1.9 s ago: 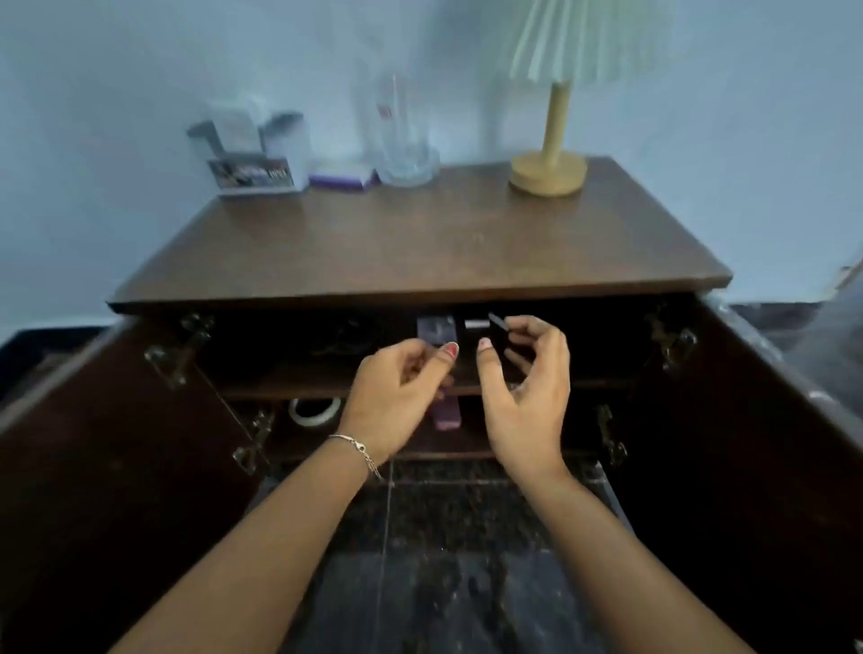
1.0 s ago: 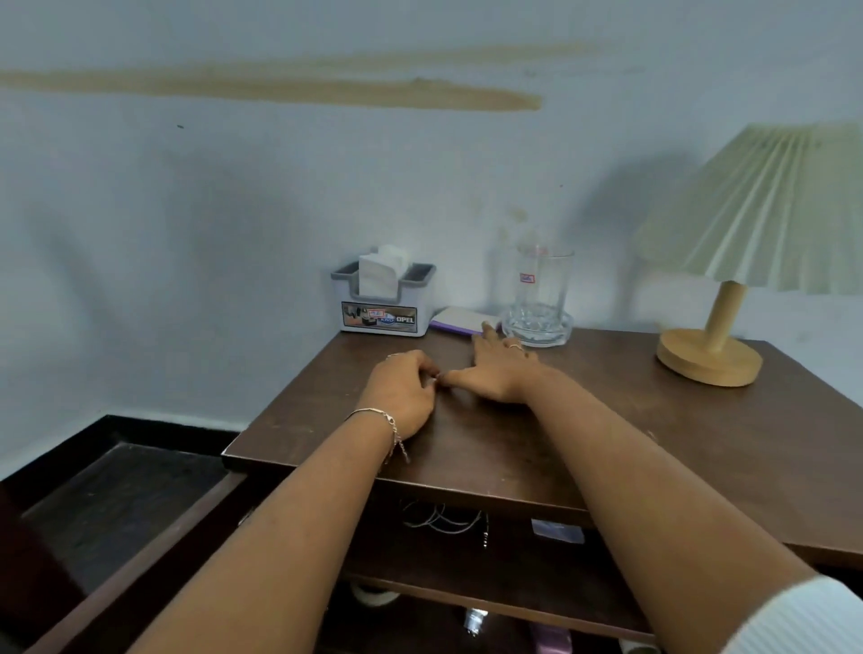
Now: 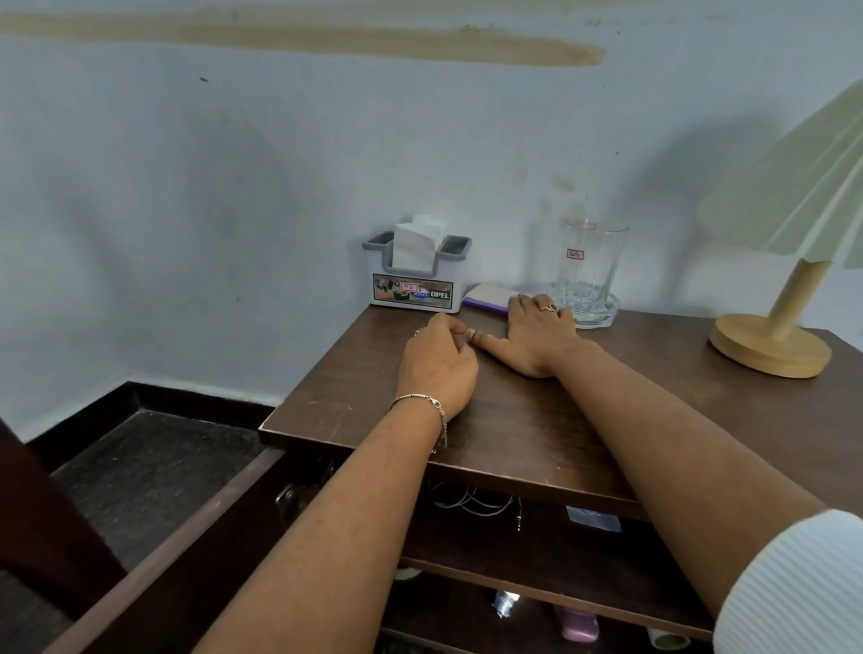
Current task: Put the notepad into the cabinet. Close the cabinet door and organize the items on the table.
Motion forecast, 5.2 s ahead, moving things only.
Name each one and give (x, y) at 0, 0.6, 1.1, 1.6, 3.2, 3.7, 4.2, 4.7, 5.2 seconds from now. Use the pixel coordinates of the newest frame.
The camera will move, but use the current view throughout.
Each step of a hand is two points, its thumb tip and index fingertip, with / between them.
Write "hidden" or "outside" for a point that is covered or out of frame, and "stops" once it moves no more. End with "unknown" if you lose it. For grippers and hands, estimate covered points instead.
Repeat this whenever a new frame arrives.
white notepad with purple spine: (494, 298) (491, 333) (512, 349) (619, 393) outside outside (753, 650) outside outside
left hand: (459, 340)/(463, 327) (458, 339)/(458, 324) (493, 350)/(479, 332) (591, 397)/(564, 374) outside outside outside outside unknown
right hand: (469, 331)/(515, 299) (500, 360)/(511, 336) (516, 381)/(517, 325) (641, 412)/(631, 365) outside outside outside outside unknown

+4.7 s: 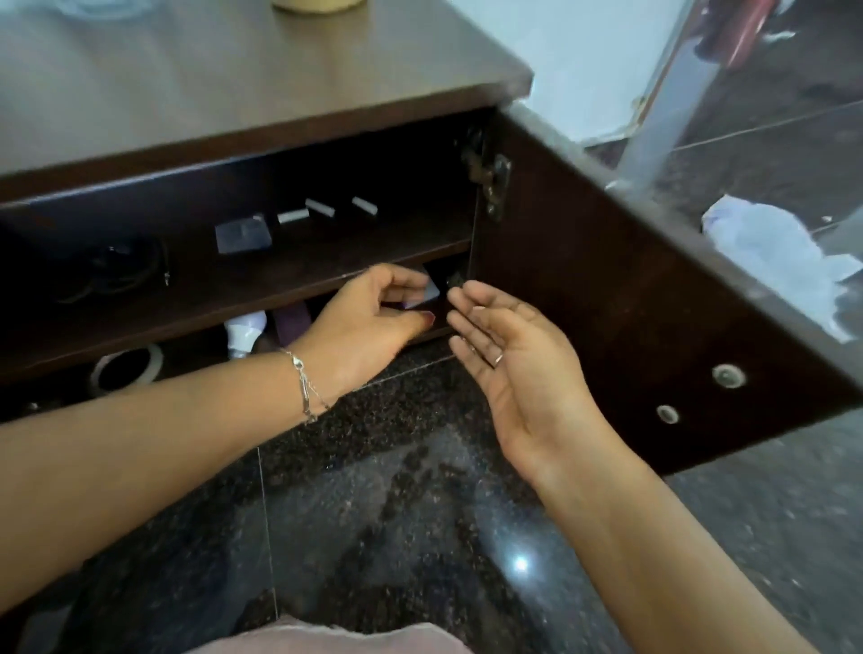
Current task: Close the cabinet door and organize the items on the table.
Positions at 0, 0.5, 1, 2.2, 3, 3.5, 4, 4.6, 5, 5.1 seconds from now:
brown wooden cabinet door with pale smudges: (641, 303) (641, 303) (536, 344) (419, 284) (394, 260) (388, 257) (383, 244) stops
left hand: (433, 312)/(433, 278) (761, 244)/(605, 212) (823, 270)/(652, 233) (281, 290)/(278, 297) (195, 269)/(215, 253) (183, 254)/(184, 217) outside outside outside outside
right hand: (479, 308)/(463, 281) (839, 186)/(816, 164) (792, 230)/(688, 251) (262, 332)/(283, 314) (198, 281)/(215, 235) (170, 282)/(201, 209) outside unknown

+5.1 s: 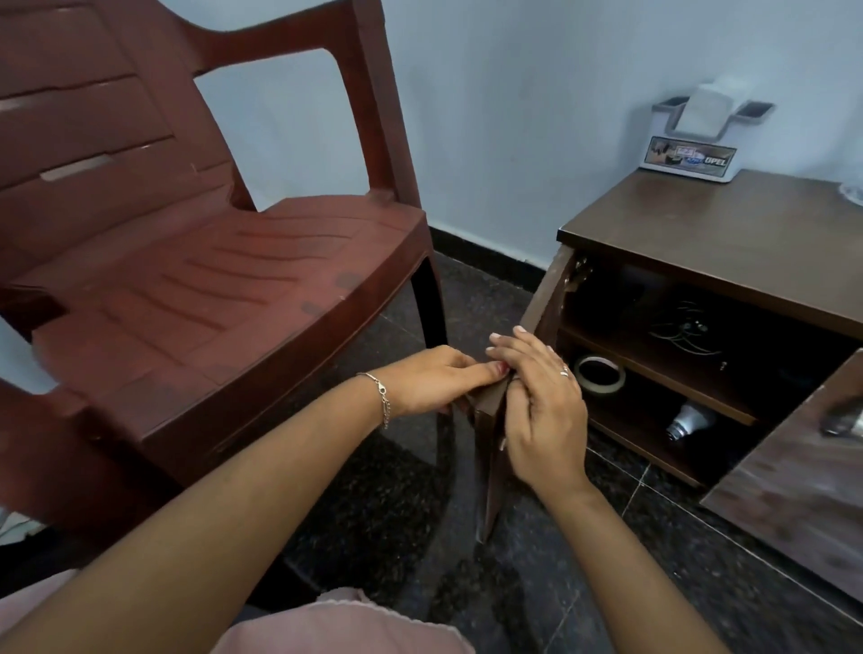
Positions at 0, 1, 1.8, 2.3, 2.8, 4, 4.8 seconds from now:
dark brown wooden cabinet door: (519, 378) (641, 377) (633, 362) (630, 363) (640, 358) stops
grey tissue holder: (701, 138) (701, 138) (701, 138) (701, 138) (701, 138) (701, 119) (719, 139)
left hand: (509, 364)/(495, 401) (774, 364)/(663, 317) (750, 380)/(679, 303) (751, 382)/(676, 305) (801, 347)/(768, 282) (670, 96)/(664, 71) (683, 131)/(678, 109)
right hand: (518, 377)/(489, 350) (806, 390)/(818, 357) (856, 364)/outside (856, 363)/outside (851, 362)/outside (740, 150)/(777, 141) (768, 140)/(776, 117)

